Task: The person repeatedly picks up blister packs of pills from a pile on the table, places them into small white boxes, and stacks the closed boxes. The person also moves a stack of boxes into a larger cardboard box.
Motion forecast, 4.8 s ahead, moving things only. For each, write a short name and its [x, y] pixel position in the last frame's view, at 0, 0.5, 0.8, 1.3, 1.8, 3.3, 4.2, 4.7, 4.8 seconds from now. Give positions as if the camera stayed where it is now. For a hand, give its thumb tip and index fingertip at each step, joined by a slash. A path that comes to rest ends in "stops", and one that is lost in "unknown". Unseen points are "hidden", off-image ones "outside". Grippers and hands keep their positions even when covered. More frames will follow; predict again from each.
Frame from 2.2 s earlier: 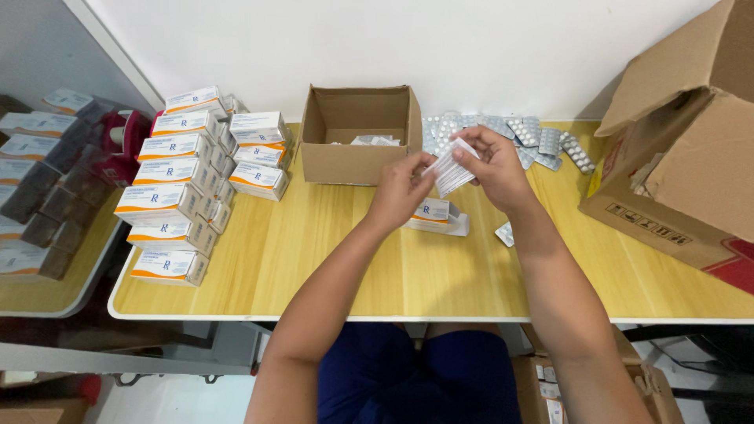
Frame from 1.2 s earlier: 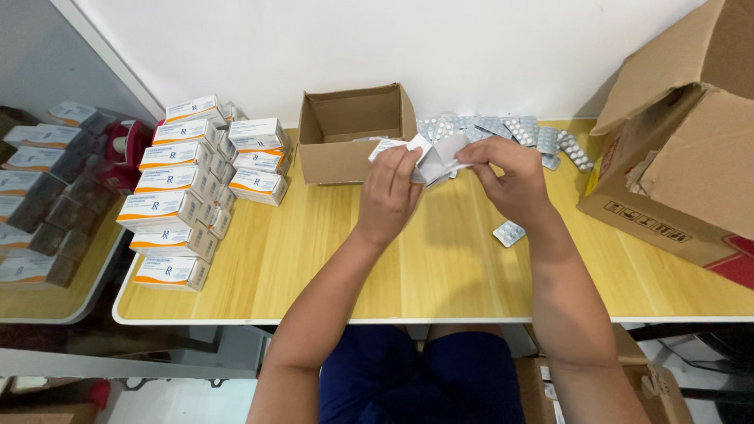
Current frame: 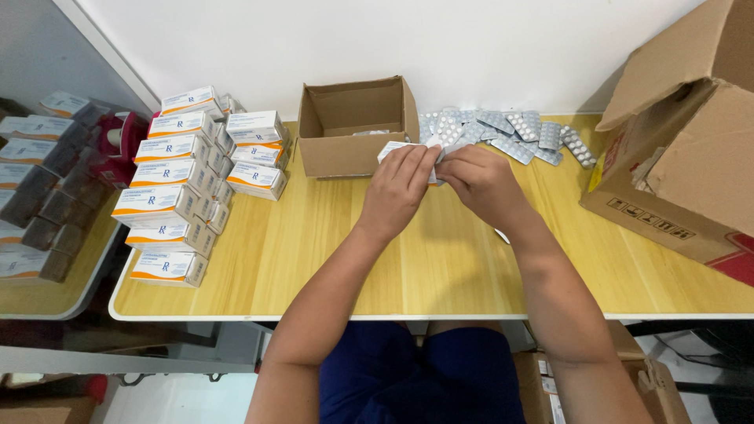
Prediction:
white and orange medicine box: [408, 159] [381, 200] [301, 197] stops
stack of pill blister packs: hidden hidden hidden hidden [425, 179] [401, 181] [398, 175] stops
silver pill blister pack: [577, 146] [577, 146] [577, 146] [577, 146] [479, 186] [457, 228] stops
silver pill blister pack: hidden hidden hidden hidden [477, 163] [453, 180] [419, 184] hidden hidden
left hand: [424, 174]/[434, 144] [388, 223]/[394, 184] [372, 221]/[363, 184] [404, 171]/[395, 149] [434, 184]/[425, 165] [400, 162]/[407, 167] [402, 161]/[414, 170] [405, 170]/[405, 159] [408, 164]/[411, 165]
right hand: [441, 173]/[439, 170] [471, 155]/[467, 145] [443, 181]/[446, 161] [496, 153]/[506, 133] [477, 173]/[481, 157] [450, 190]/[461, 153] [413, 203]/[406, 176] [441, 165]/[446, 162] [436, 168]/[433, 166]

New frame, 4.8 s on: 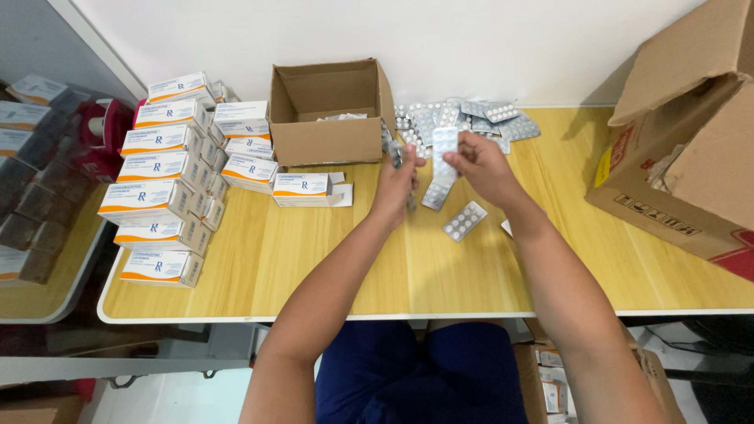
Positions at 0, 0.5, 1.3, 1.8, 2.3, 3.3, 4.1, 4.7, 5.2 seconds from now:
stack of pill blister packs: [398, 163] [396, 159] [401, 159] [400, 163] [398, 163] [410, 174] [410, 174] [425, 176] [422, 167]
silver pill blister pack: [508, 226] [508, 226] [508, 226] [508, 226] [508, 226] [508, 226] [508, 226] [508, 226] [523, 187]
silver pill blister pack: [465, 220] [465, 220] [465, 220] [467, 191] hidden hidden hidden hidden hidden
silver pill blister pack: hidden [490, 141] [459, 136] hidden hidden hidden hidden hidden hidden
silver pill blister pack: hidden hidden [530, 128] [530, 128] [530, 128] [499, 143] [475, 191] [453, 182] hidden
left hand: [413, 152]/[416, 152] [412, 148]/[412, 159] [426, 153]/[415, 144] [413, 151]/[415, 161] [414, 156]/[412, 154] [424, 168]/[415, 160] [427, 166]/[416, 160] [449, 169]/[447, 162] [445, 171]/[433, 146]
right hand: [445, 156]/[441, 154] [444, 197]/[447, 170] [461, 146]/[466, 140] [470, 200]/[474, 186] [445, 172]/[449, 158] [502, 153]/[507, 148] [453, 184]/[465, 173] [450, 154]/[455, 154] [520, 200]/[523, 188]

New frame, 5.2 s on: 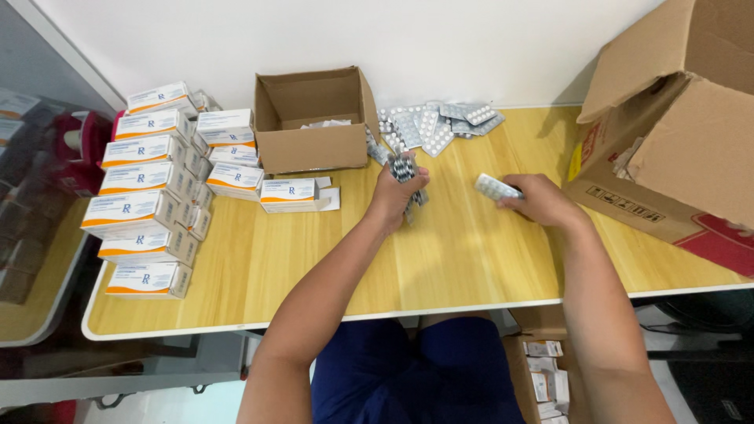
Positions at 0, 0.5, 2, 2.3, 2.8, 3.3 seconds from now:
stack of pill blister packs: [404, 175] [404, 172] [426, 182] [428, 181] [411, 181] [394, 170]
left hand: [426, 178]/[413, 155] [433, 180]/[412, 152] [432, 201]/[419, 165] [436, 216]/[414, 158] [425, 185]/[409, 160] [406, 163]/[390, 145]
right hand: [498, 202]/[500, 191] [429, 180]/[438, 168] [419, 195]/[416, 159] [418, 189]/[421, 167] [430, 153]/[405, 142] [413, 174]/[408, 160]

